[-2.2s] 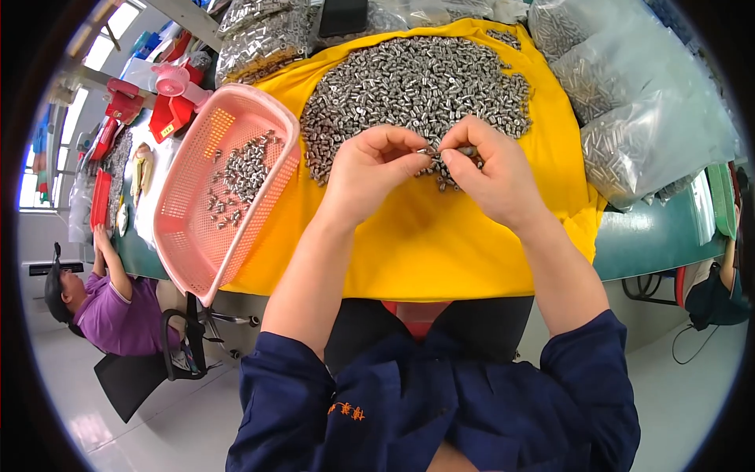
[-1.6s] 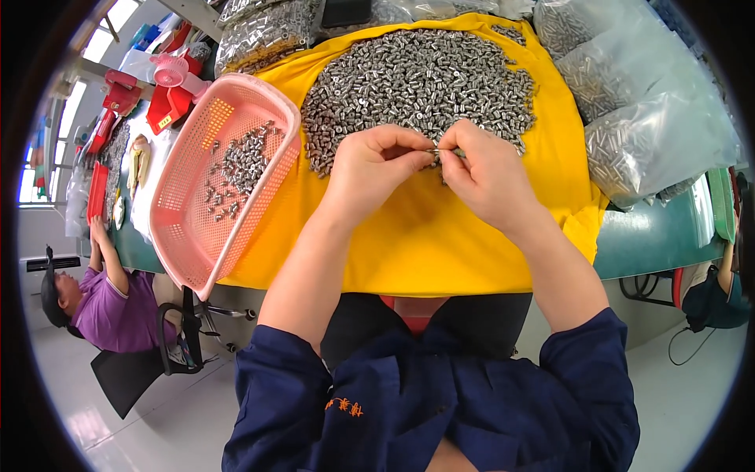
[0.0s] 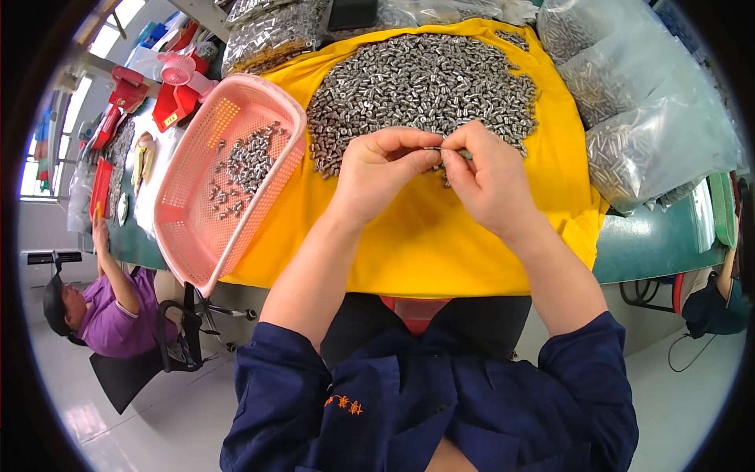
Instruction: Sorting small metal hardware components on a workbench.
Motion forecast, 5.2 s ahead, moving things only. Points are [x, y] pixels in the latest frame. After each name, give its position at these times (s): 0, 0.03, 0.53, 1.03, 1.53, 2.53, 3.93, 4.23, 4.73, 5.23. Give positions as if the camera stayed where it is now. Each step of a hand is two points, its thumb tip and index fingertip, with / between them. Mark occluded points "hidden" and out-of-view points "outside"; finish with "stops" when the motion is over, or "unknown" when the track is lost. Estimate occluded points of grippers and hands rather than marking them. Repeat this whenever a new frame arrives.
thin metal pin tool: [454, 151] [455, 149] [510, 119] [513, 116] [508, 118] [497, 124] [486, 135] [475, 142] [470, 147] [464, 150]
small metal cylinder: hidden hidden hidden hidden hidden [458, 158] [428, 135] [435, 137] [443, 143] [445, 145]
left hand: [430, 154]/[435, 140] [430, 153]/[433, 139] [327, 141]/[327, 114] [486, 195]/[487, 186] [410, 152]/[414, 144] [444, 165]/[450, 153] [418, 140]/[423, 132] [424, 140]/[432, 132] [429, 143]/[434, 134] [433, 147]/[438, 138]
right hand: [450, 151]/[454, 147] [450, 151]/[454, 147] [492, 115]/[492, 116] [498, 111]/[496, 107] [489, 113]/[489, 112] [479, 120]/[481, 116] [474, 139]/[477, 137] [462, 141]/[468, 139] [462, 148]/[463, 143] [457, 153]/[461, 149]

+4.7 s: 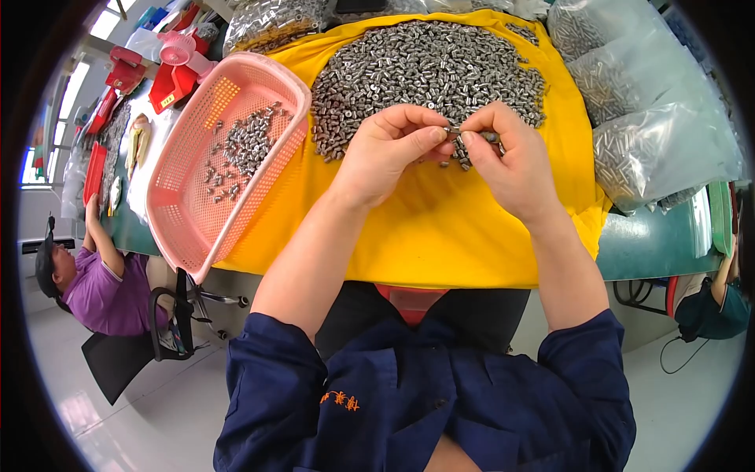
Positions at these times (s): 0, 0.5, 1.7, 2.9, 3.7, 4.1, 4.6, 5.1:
thin metal pin tool: [478, 136] [472, 139] [465, 145] [496, 121] [479, 136] [468, 143] [464, 143] [478, 134]
small metal cylinder: hidden hidden hidden [399, 156] [449, 133] [450, 141] [445, 141] [431, 125]
left hand: [435, 130]/[441, 121] [439, 134]/[445, 126] [434, 141]/[436, 131] [392, 160]/[390, 155] [440, 139]/[444, 126] [439, 144]/[443, 133] [436, 144]/[439, 136] [425, 126]/[434, 117]
right hand: [470, 136]/[470, 132] [464, 142]/[468, 137] [455, 147]/[458, 142] [478, 118]/[479, 119] [471, 136]/[472, 134] [463, 146]/[470, 143] [462, 145]/[468, 143] [467, 136]/[472, 134]

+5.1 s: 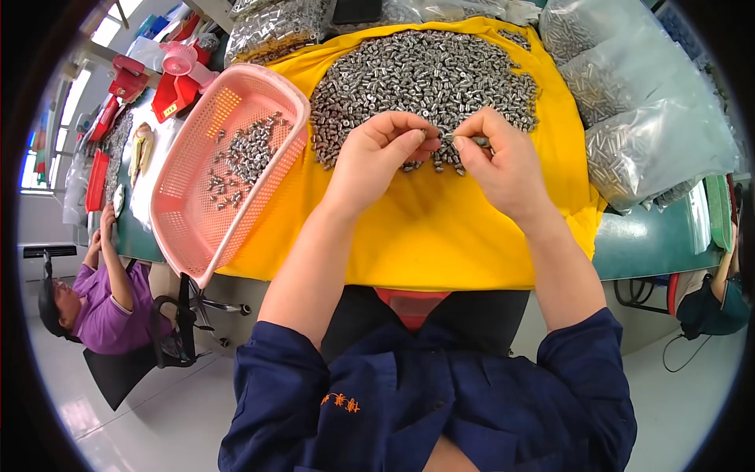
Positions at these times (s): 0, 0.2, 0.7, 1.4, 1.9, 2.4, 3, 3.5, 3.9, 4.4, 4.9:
thin metal pin tool: [471, 139] [469, 140] [463, 146] [492, 122] [485, 127] [465, 143] [467, 140] [467, 142] [461, 146] [487, 125] [490, 122]
small metal cylinder: [425, 132] [426, 133] [441, 144] hidden hidden hidden hidden hidden hidden hidden hidden
small metal cylinder: hidden hidden hidden hidden [395, 152] [437, 144] [427, 143] [429, 141] [437, 144] [383, 118] hidden
left hand: [419, 133]/[428, 124] [415, 133]/[421, 126] [428, 142]/[433, 134] [249, 151]/[241, 139] [386, 156]/[386, 142] [427, 150]/[432, 135] [415, 149]/[422, 135] [417, 141]/[422, 132] [422, 144]/[427, 135] [374, 124]/[372, 110] [396, 173]/[397, 155]
right hand: [459, 142]/[464, 140] [455, 143]/[461, 140] [461, 147]/[462, 144] [472, 119]/[473, 121] [466, 125]/[466, 125] [454, 145]/[457, 144] [453, 147]/[458, 145] [454, 144]/[457, 143] [454, 150]/[457, 148] [468, 124]/[467, 128] [471, 118]/[471, 121]

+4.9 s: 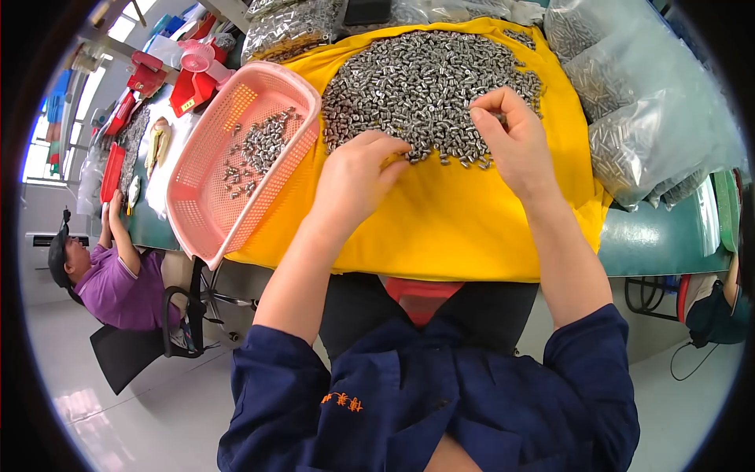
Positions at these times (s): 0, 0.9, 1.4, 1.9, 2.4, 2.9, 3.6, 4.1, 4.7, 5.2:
thin metal pin tool: [492, 114] [467, 135] [465, 137] [456, 142] [474, 130] [467, 133] [459, 141] [492, 119] [475, 127] [468, 127]
small metal cylinder: [409, 155] [437, 140] [437, 141] [441, 143] [422, 130] [431, 133] [442, 139] [357, 117] hidden hidden
left hand: [403, 164]/[404, 147] [427, 140]/[434, 129] [425, 142]/[433, 129] [434, 147]/[438, 136] [418, 138]/[422, 128] [421, 134]/[427, 123] [430, 140]/[435, 132] [349, 120]/[347, 111] [407, 168]/[404, 161] [398, 166]/[399, 160]
right hand: [473, 111]/[474, 114] [455, 136]/[456, 136] [455, 140]/[457, 138] [453, 144]/[459, 142] [466, 130]/[471, 127] [455, 133]/[458, 132] [454, 144]/[457, 138] [475, 119]/[476, 121] [459, 128]/[461, 124] [457, 129]/[458, 125]

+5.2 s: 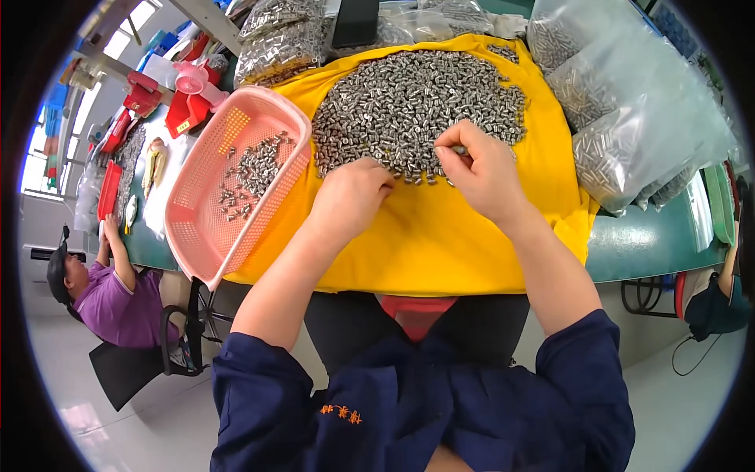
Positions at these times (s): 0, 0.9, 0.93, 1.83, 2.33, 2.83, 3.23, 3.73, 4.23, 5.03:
thin metal pin tool: [454, 150] [446, 166] [446, 167] [451, 160] [446, 164] [479, 134] [468, 141] [453, 158] [447, 163] [455, 158]
small metal cylinder: [392, 185] [431, 166] [431, 166] [422, 156] [428, 164] hidden hidden hidden hidden hidden
small metal cylinder: hidden hidden hidden hidden hidden hidden [404, 178] [428, 159] [429, 163] [417, 155]
left hand: [388, 190]/[389, 183] [425, 171]/[427, 163] [425, 170]/[428, 163] [410, 157]/[415, 148] [418, 167]/[421, 158] [304, 157]/[299, 139] [398, 179]/[394, 173] [425, 166]/[426, 153] [425, 168]/[424, 159] [409, 156]/[417, 144]
right hand: [444, 152]/[444, 148] [440, 170]/[446, 167] [440, 170]/[446, 167] [441, 162]/[442, 158] [440, 164]/[444, 163] [462, 132]/[462, 132] [452, 141]/[453, 139] [444, 161]/[445, 158] stops

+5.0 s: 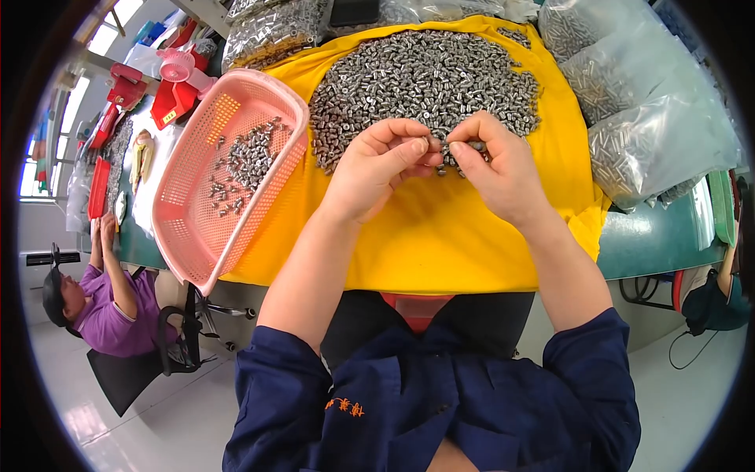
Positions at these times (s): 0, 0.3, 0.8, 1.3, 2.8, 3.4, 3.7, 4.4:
small metal cylinder: hidden hidden hidden hidden [433, 138] [443, 151] [442, 149] [433, 141]
left hand: [418, 142]/[426, 129] [419, 143]/[426, 133] [422, 146]/[429, 133] [429, 151]/[433, 142] [423, 146]/[427, 136] [431, 157]/[434, 145] [432, 151]/[437, 141] [421, 141]/[429, 132]

